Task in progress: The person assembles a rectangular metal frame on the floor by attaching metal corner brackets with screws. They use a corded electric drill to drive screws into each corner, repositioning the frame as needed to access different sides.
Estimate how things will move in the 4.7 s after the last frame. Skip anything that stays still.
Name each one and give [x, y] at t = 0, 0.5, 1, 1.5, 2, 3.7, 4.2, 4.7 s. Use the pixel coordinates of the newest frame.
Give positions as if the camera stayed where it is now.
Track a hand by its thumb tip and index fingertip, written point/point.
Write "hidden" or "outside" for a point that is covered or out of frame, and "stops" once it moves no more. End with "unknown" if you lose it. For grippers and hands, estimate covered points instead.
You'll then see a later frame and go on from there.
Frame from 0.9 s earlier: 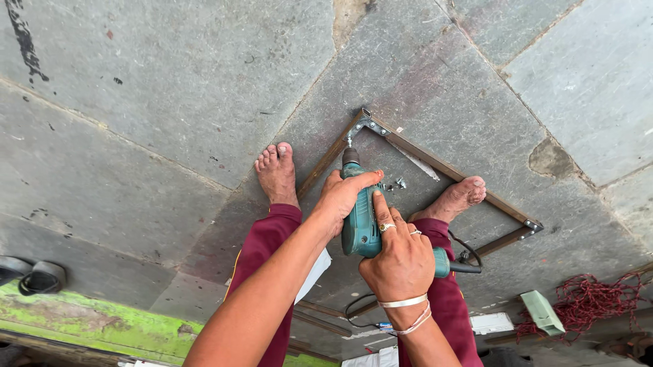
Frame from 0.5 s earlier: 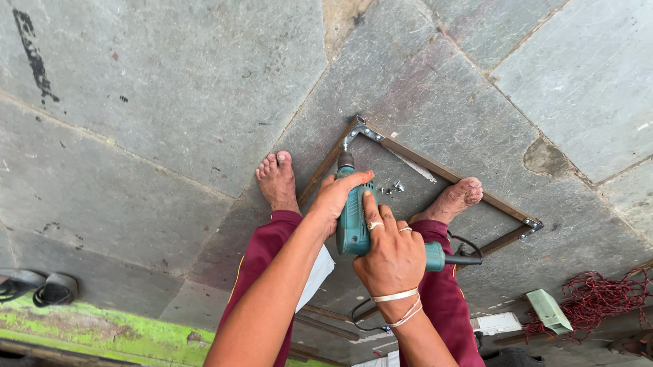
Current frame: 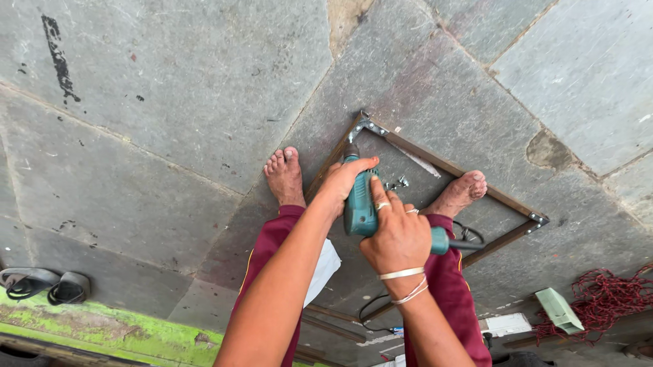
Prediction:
teal electric drill: [361, 200] [365, 268] outside outside outside outside stops
rectangular metal frame: [423, 194] [423, 194] [423, 194] [423, 194] [423, 194] hidden hidden [360, 209]
black power cord: [469, 232] [469, 232] [469, 232] [469, 232] [469, 232] [301, 290] [301, 298] [273, 322]
left hand: [374, 159]/[366, 171] [374, 231]/[357, 222] [372, 332]/[369, 293] [259, 257]/[253, 246] [287, 174]/[285, 159] unknown
right hand: [376, 231]/[375, 175] [352, 285]/[390, 237] [347, 330]/[380, 305] outside [202, 346]/[203, 358] [275, 278]/[276, 286] [267, 295]/[269, 298] [237, 312]/[234, 317]

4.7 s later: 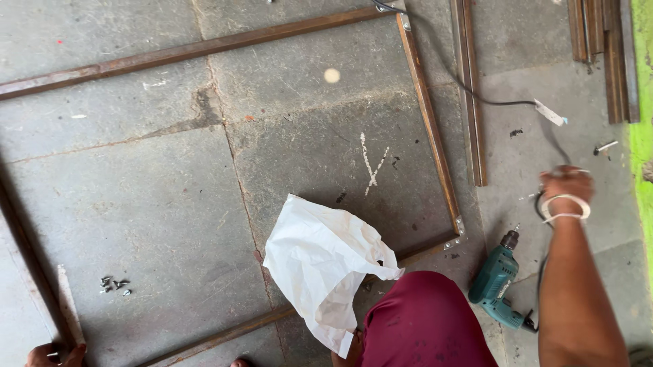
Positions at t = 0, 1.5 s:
rectangular metal frame: [235, 194] [243, 182]
black power cord: [520, 103] [406, 22]
left hand: [94, 330]/[53, 335] outside
right hand: [538, 169]/[554, 165] [432, 178]/[431, 175]

